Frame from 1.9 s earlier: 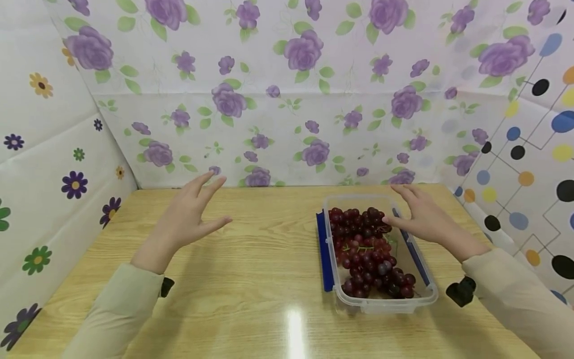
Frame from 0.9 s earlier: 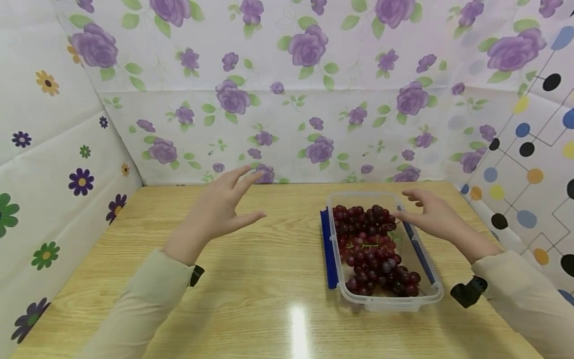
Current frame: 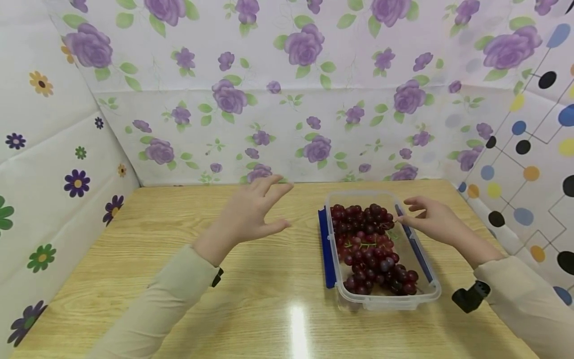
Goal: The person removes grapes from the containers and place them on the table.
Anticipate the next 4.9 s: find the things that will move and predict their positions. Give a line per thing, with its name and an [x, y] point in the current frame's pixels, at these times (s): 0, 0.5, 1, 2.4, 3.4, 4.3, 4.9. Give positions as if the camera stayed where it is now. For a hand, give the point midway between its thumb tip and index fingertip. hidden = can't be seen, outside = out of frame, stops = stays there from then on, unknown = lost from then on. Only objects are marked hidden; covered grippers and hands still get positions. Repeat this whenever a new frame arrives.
left hand: [289, 203] [306, 207] [324, 217] [364, 237] [381, 250] [387, 260] [387, 262]
right hand: [394, 208] [395, 212] [398, 216] [400, 218] [402, 220] [403, 224] [403, 225]

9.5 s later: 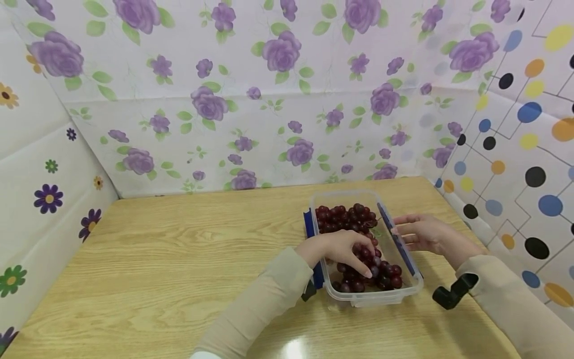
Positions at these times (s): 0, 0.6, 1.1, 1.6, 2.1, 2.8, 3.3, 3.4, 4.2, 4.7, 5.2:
large dark purple grape bunch: [366, 268] [366, 266] [367, 264] [366, 258] [364, 251] [361, 241] [356, 236] [354, 235] [344, 225] [339, 219] [330, 216]
left hand: [367, 263] [367, 260] [367, 257] [365, 250] [363, 242] [358, 231] [354, 225] [352, 224] [340, 215] [333, 209] [323, 204]

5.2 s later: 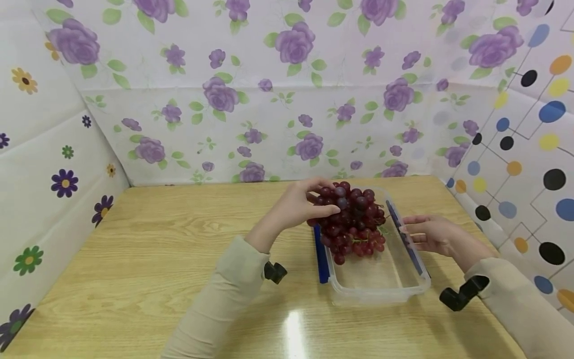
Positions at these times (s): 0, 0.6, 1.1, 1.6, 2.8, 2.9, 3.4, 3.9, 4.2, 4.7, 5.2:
large dark purple grape bunch: [339, 211] [322, 203] [310, 203] [297, 205] [281, 212] [282, 213] [284, 214] [282, 217] stops
left hand: [332, 200] [314, 191] [301, 190] [289, 192] [275, 199] [275, 199] [278, 200] [279, 202] [279, 203] [277, 204] [277, 208]

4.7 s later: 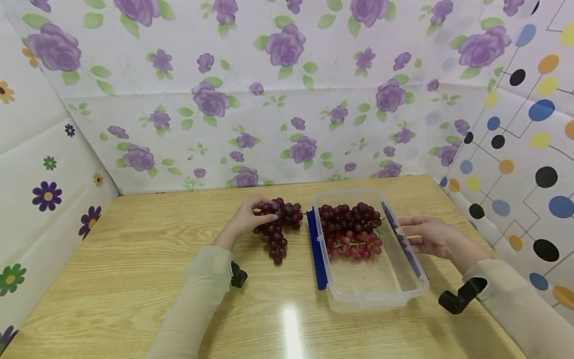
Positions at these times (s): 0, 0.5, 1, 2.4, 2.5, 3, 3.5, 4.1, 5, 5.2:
left hand: [272, 209] [272, 213] [271, 213] [277, 204] [279, 203] [291, 203] [308, 206] [325, 211] [345, 218] [348, 221]

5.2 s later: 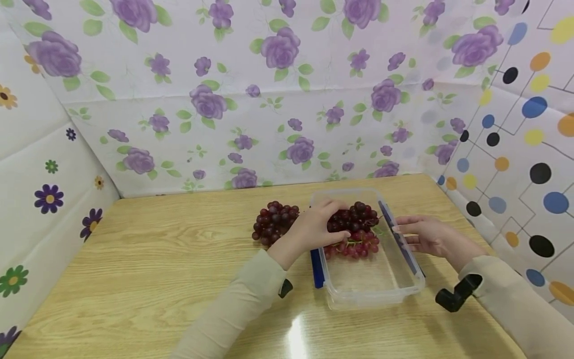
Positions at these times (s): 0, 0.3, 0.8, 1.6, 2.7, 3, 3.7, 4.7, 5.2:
left hand: [344, 220] [347, 222] [355, 229] [360, 233] [362, 242] [361, 243] [360, 244] [363, 246] [367, 248]

